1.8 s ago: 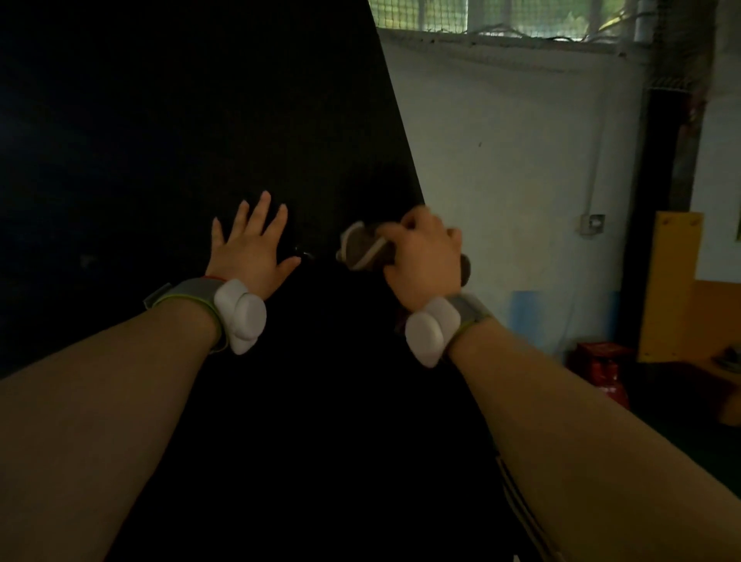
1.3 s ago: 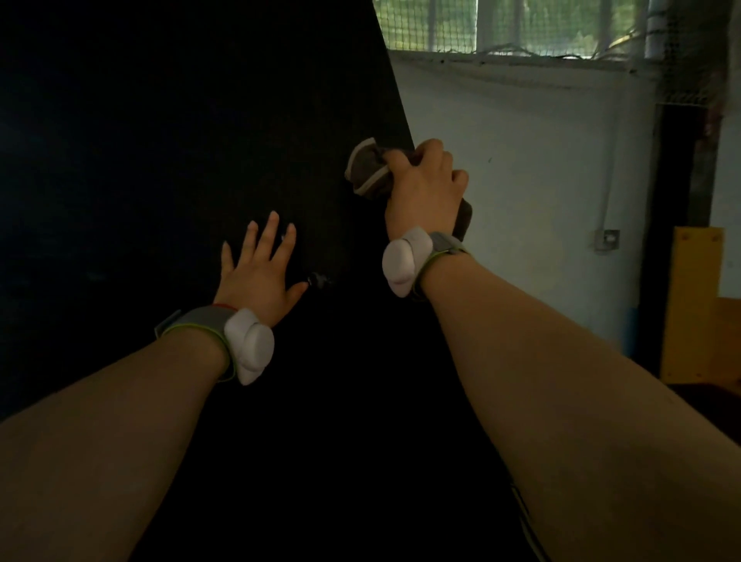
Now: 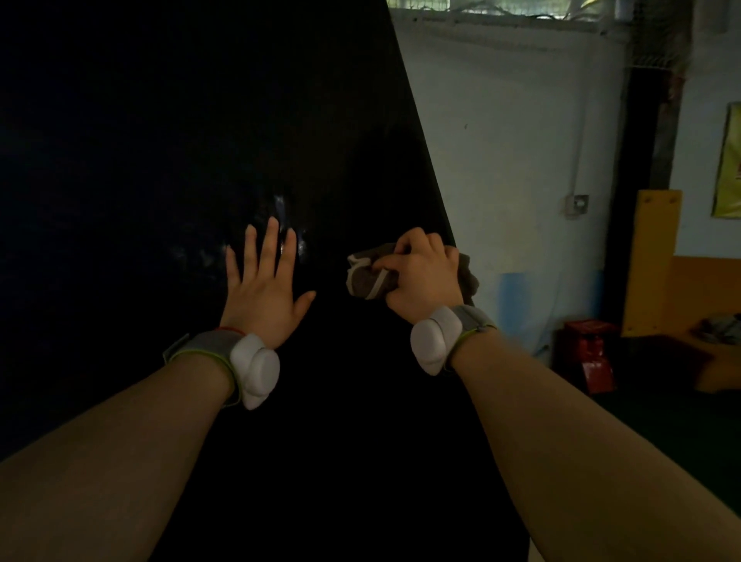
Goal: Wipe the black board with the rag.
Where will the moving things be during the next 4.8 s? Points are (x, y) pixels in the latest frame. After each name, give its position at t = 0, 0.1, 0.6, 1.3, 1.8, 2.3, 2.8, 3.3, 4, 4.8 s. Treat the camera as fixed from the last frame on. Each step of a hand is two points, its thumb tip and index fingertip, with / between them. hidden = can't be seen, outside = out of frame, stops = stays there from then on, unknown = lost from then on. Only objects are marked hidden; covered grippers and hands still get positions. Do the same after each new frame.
brown rag with pale trim: (391, 269) (393, 283) (405, 281) (400, 397) (402, 356) (402, 409) (403, 446) (403, 418) (397, 523) (394, 531)
left hand: (313, 290)/(289, 229) (314, 301)/(296, 239) (317, 349)/(302, 276) (330, 410)/(308, 338) (327, 423)/(309, 342) (332, 456)/(313, 395) (337, 464)/(314, 403) (339, 464)/(313, 403) (330, 523)/(312, 462) (336, 553)/(313, 492)
right hand: (384, 282)/(371, 264) (386, 298)/(371, 280) (414, 292)/(394, 263) (382, 405)/(367, 382) (406, 369)/(392, 350) (394, 419)/(388, 402) (393, 460)/(390, 439) (406, 432)/(399, 410) (382, 528)/(377, 504) (384, 541)/(382, 520)

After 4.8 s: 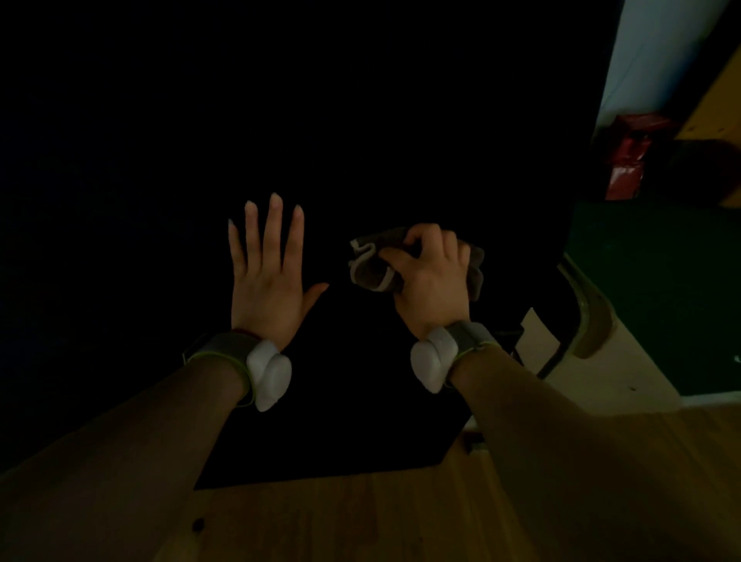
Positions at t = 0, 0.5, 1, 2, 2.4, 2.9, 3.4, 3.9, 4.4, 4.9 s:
brown rag with pale trim: (398, 257) (406, 231) (395, 281) (393, 326) (397, 339) (402, 299) (402, 167) outside hidden hidden
left hand: (326, 276)/(293, 203) (321, 278)/(293, 204) (324, 278)/(293, 208) (320, 297)/(296, 230) (325, 301)/(301, 231) (309, 312)/(301, 238) (263, 183)/(234, 69) outside unknown
right hand: (385, 266)/(383, 246) (404, 235)/(405, 218) (382, 293)/(384, 272) (386, 337)/(384, 317) (384, 338)/(380, 317) (411, 305)/(412, 269) (411, 170)/(414, 102) outside unknown

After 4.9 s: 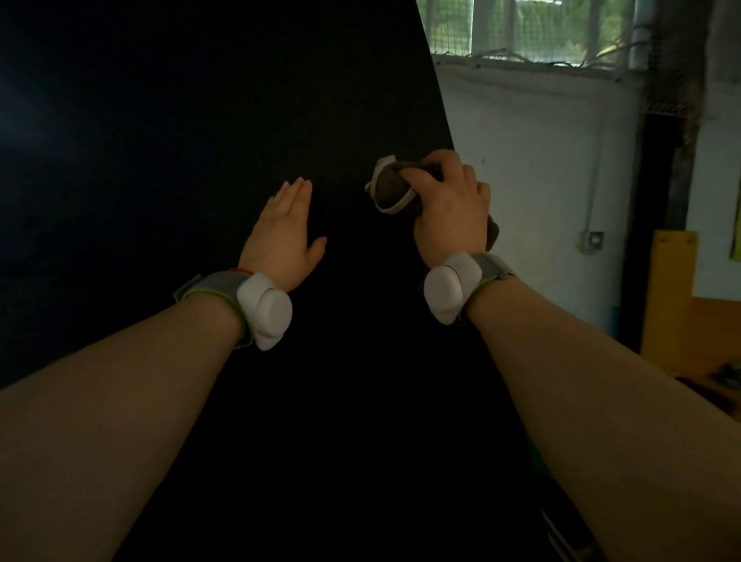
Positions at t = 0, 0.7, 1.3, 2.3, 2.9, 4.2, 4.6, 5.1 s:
brown rag with pale trim: (411, 189) (395, 172) (399, 314) (397, 316) (385, 250) (391, 359) (391, 438) (396, 389)
left hand: (322, 236)/(304, 178) (316, 241)/(300, 187) (329, 290)/(303, 222) (329, 325)/(302, 253) (330, 336)/(303, 259) (324, 384)/(298, 315) (325, 438)/(299, 370) (331, 439)/(299, 372)
right hand: (420, 199)/(402, 166) (399, 192)/(377, 164) (394, 312)/(368, 307) (382, 329)/(359, 319) (384, 261)/(364, 237) (379, 366)/(366, 347) (384, 448)/(363, 433) (390, 400)/(380, 380)

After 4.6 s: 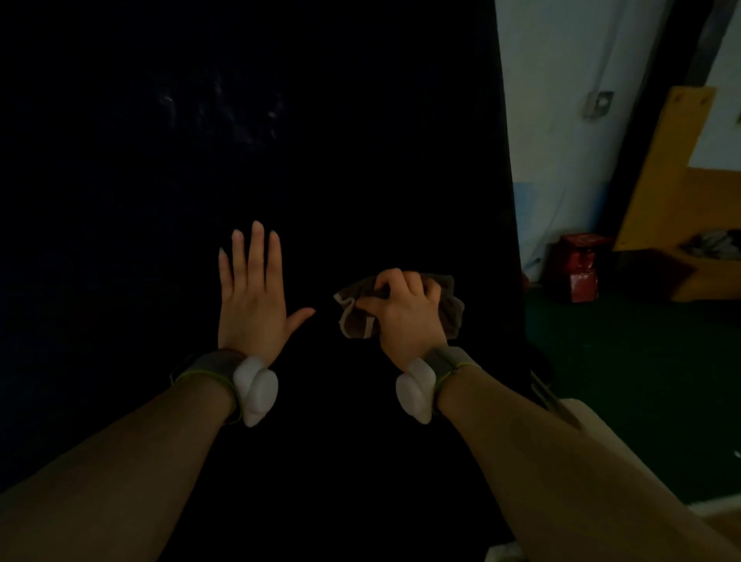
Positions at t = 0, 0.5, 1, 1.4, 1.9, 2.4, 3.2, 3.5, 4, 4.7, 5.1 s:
brown rag with pale trim: (384, 301) (389, 248) (381, 363) (386, 375) (385, 326) (383, 371) (385, 399) (384, 379) (387, 454) (386, 421) (389, 452)
left hand: (312, 306)/(271, 232) (318, 307)/(272, 234) (318, 353)/(282, 294) (318, 373)/(285, 316) (320, 371)/(284, 315) (318, 371)/(286, 316) (326, 418)/(289, 365) (322, 410)/(289, 361) (324, 417)/(293, 368) (325, 441)/(300, 399) (326, 438)/(299, 398)
right hand: (377, 312)/(354, 299) (383, 259)/(371, 238) (361, 362)/(352, 348) (368, 384)/(360, 372) (378, 328)/(368, 314) (365, 372)/(358, 358) (384, 401)/(376, 384) (377, 387)/(370, 372) (374, 463)/(370, 440) (376, 430)/(371, 417) (374, 459)/(371, 445)

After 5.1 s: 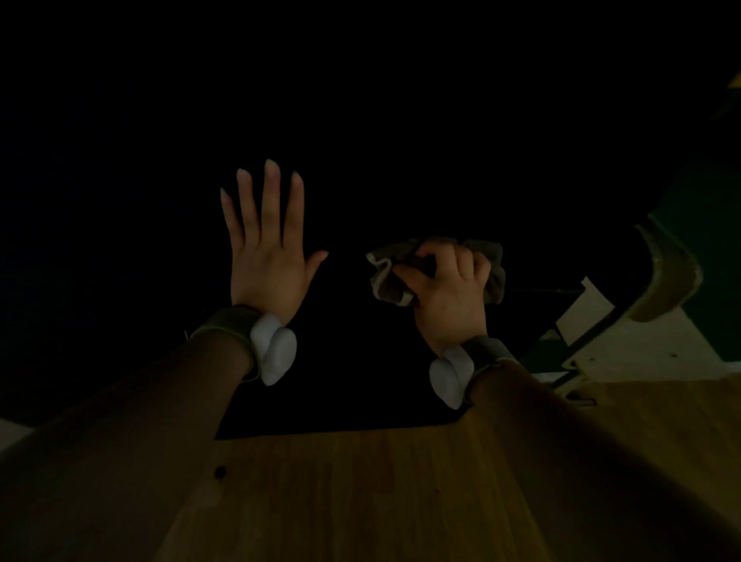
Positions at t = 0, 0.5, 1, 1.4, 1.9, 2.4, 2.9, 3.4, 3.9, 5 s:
brown rag with pale trim: (421, 269) (417, 305) (417, 315) (434, 222) outside hidden hidden hidden hidden hidden
left hand: (333, 241)/(291, 171) (333, 244)/(290, 172) (324, 253)/(290, 178) (293, 166)/(259, 53) unknown
right hand: (400, 275)/(397, 259) (405, 319)/(398, 301) (419, 315)/(412, 281) (440, 210)/(443, 150) outside unknown

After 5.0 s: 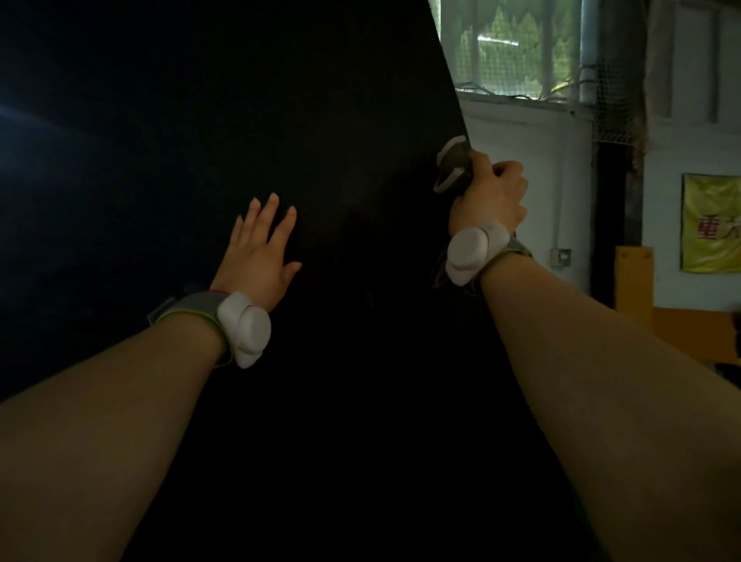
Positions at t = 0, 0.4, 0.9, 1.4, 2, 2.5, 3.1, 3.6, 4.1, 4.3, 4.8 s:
brown rag with pale trim: (459, 176) (437, 177) (380, 259) (384, 352) (380, 287) (388, 405) (394, 412) (397, 502) (401, 505) (387, 461) (391, 558)
left hand: (296, 259)/(290, 202) (301, 260)/(294, 203) (299, 285)/(290, 224) (306, 349)/(288, 286) (308, 356)/(289, 295) (304, 395)/(292, 332) (306, 467)/(293, 397) (308, 492)/(294, 427) (308, 535)/(297, 456) (309, 536)/(296, 460) outside/(296, 509)
right hand: (471, 190)/(472, 155) (431, 185)/(427, 161) (360, 274)/(336, 255) (360, 367)/(338, 358) (373, 301)/(349, 282) (369, 414)/(348, 406) (388, 421)/(372, 406) (374, 526)/(363, 511) (386, 505)/(376, 493) (373, 466)/(359, 439) outside/(353, 558)

